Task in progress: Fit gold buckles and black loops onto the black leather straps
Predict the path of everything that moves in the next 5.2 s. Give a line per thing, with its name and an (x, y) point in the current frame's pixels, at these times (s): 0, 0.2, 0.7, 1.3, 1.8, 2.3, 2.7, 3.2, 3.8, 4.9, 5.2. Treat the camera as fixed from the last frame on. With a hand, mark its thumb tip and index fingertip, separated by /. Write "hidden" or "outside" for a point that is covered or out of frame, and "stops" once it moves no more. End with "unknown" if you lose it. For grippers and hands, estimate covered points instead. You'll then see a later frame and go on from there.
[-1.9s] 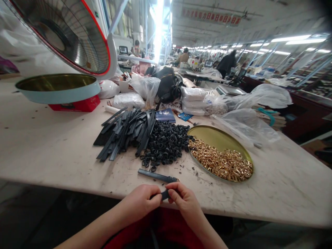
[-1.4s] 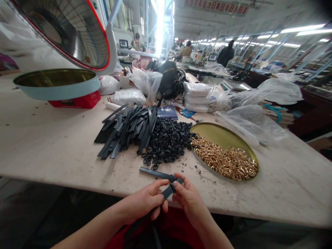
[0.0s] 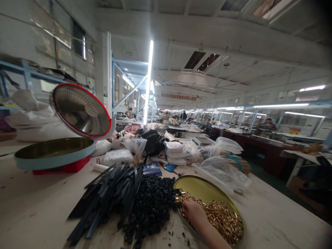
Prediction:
black leather strap: hidden hidden (157, 243) outside outside (148, 247) outside outside outside outside outside
gold buckle: hidden (173, 214) outside outside outside outside hidden hidden hidden outside outside
small black loop: hidden hidden hidden hidden hidden (165, 222) (159, 248) outside hidden outside hidden
right hand: (187, 207)/(184, 211) (175, 213)/(174, 213) (160, 248)/outside outside outside (166, 223)/(167, 225) (161, 242)/outside outside outside outside outside

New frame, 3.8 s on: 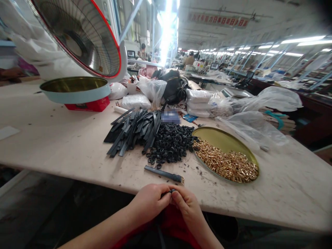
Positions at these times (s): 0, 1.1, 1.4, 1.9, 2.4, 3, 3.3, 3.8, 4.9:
black leather strap: (169, 193) (170, 199) (173, 205) (173, 210) (171, 179) (160, 172) (161, 168) stops
black leather strap: hidden hidden hidden hidden hidden hidden (145, 139) (148, 180) (170, 169)
gold buckle: hidden (182, 188) (185, 201) (184, 208) (183, 187) (183, 180) (183, 176) (182, 171) (182, 171)
left hand: (171, 194)/(175, 201) (172, 205)/(171, 205) (173, 215)/(177, 209) (170, 216)/(174, 218) (172, 185)/(172, 191) (155, 149)/(152, 148) (141, 145)/(140, 146) (150, 172)/(149, 174) (168, 175)/(170, 181)
right hand: (173, 192)/(167, 189) (177, 193)/(176, 198) (174, 202)/(173, 200) (176, 207)/(171, 205) (177, 183)/(173, 176) (176, 166)/(175, 168) (178, 168)/(176, 168) (163, 201)/(159, 214) (175, 168)/(177, 164)

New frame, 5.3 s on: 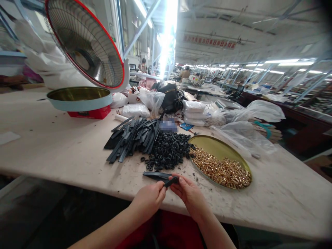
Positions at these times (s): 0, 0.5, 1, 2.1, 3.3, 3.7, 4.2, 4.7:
black leather strap: (170, 182) (173, 185) (168, 170) (170, 185) (172, 185) (175, 188) (177, 200) (168, 179)
gold buckle: hidden hidden hidden (180, 188) (167, 186) (170, 190) (168, 203) hidden
left hand: (166, 188)/(168, 193) (170, 188)/(170, 189) (167, 172)/(165, 182) (171, 190)/(170, 195) (170, 189)/(169, 195) (172, 192)/(170, 198) (173, 206)/(167, 213) (168, 182)/(168, 189)
right hand: (178, 177)/(174, 175) (173, 187)/(177, 175) (196, 161)/(197, 162) (173, 203)/(171, 184) (174, 183)/(171, 189) (175, 186)/(173, 191) (172, 202)/(174, 203) (191, 165)/(190, 167)

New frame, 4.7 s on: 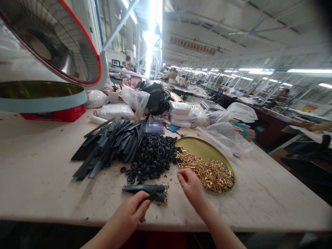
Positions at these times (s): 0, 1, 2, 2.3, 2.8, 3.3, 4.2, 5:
black leather strap: (151, 197) (147, 196) (149, 213) (147, 216) (153, 212) (153, 223) (153, 232) (157, 218)
gold buckle: hidden hidden hidden (140, 220) (147, 207) (154, 214) (168, 228) hidden
left hand: (151, 202)/(151, 210) (151, 197)/(149, 205) (149, 221)/(153, 230) (141, 225)/(148, 213) (148, 212)/(150, 201) (152, 218)/(148, 217) (149, 248)/outside (158, 223)/(163, 198)
right hand: (178, 175)/(177, 178) (181, 160)/(178, 162) (153, 210)/(152, 208) (154, 210)/(151, 210) (155, 206)/(147, 208) (152, 221)/(151, 218) (159, 221)/(159, 226) (161, 217)/(154, 221)

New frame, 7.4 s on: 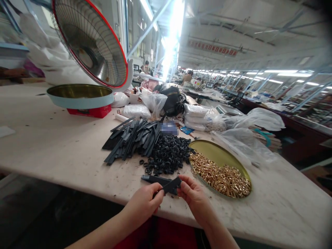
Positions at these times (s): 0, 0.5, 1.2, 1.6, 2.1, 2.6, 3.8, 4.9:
black leather strap: (170, 187) (168, 196) (167, 196) (171, 193) (172, 191) (172, 190) (174, 196) (167, 192)
small black loop: (179, 182) (179, 187) (174, 192) (177, 191) (178, 188) (178, 186) hidden hidden
left hand: (165, 191)/(164, 200) (163, 202)/(164, 209) (162, 198)/(160, 208) (166, 196)/(165, 207) (167, 194)/(167, 204) (168, 193)/(169, 202) (168, 205)/(171, 189) (165, 197)/(165, 202)
right hand: (181, 182)/(179, 179) (183, 185)/(181, 183) (176, 191)/(175, 186) (181, 190)/(181, 185) (183, 189)/(182, 184) (180, 190)/(180, 184) (172, 199)/(167, 195) (191, 173)/(191, 174)

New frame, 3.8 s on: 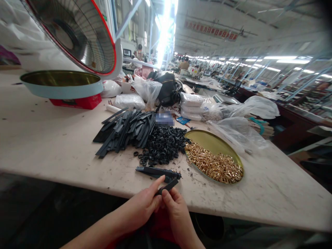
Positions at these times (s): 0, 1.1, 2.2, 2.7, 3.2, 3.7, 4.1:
black leather strap: (167, 187) (160, 183) (158, 167) (158, 179) (155, 185) (164, 189) (166, 185)
gold buckle: hidden hidden (166, 177) (163, 187) (168, 186) (159, 190) (160, 190)
left hand: (161, 196)/(165, 179) (158, 188)/(158, 193) (163, 173)/(163, 176) (162, 186)/(161, 190) (157, 193)/(160, 193) (161, 196)/(162, 198) (162, 190)/(160, 198)
right hand: (165, 190)/(160, 186) (185, 162)/(185, 163) (164, 187)/(163, 166) (164, 186)/(162, 182) (169, 187)/(168, 181) (162, 191)/(160, 189) (166, 183)/(161, 185)

